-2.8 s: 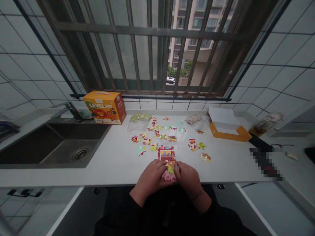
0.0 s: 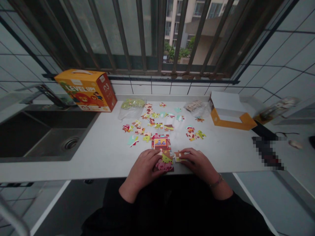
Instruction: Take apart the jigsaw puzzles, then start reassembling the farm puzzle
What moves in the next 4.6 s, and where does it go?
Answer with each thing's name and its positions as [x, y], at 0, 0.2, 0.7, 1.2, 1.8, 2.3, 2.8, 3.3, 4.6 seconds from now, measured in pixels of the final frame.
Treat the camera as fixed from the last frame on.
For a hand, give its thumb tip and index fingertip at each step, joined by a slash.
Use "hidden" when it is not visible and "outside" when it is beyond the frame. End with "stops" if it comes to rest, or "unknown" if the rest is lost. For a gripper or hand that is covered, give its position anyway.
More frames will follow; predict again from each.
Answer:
brown and yellow puzzle piece: [179, 157] [178, 157] [179, 158] [180, 161] [179, 164] [178, 164] [179, 165] [209, 152] [214, 150]
right hand: [182, 161]/[178, 158] [182, 161]/[179, 158] [182, 162]/[179, 157] [183, 166]/[182, 162] [182, 170]/[179, 168] [182, 170]/[178, 168] [183, 170]/[179, 164] [211, 158]/[208, 153] [186, 150]/[186, 144]

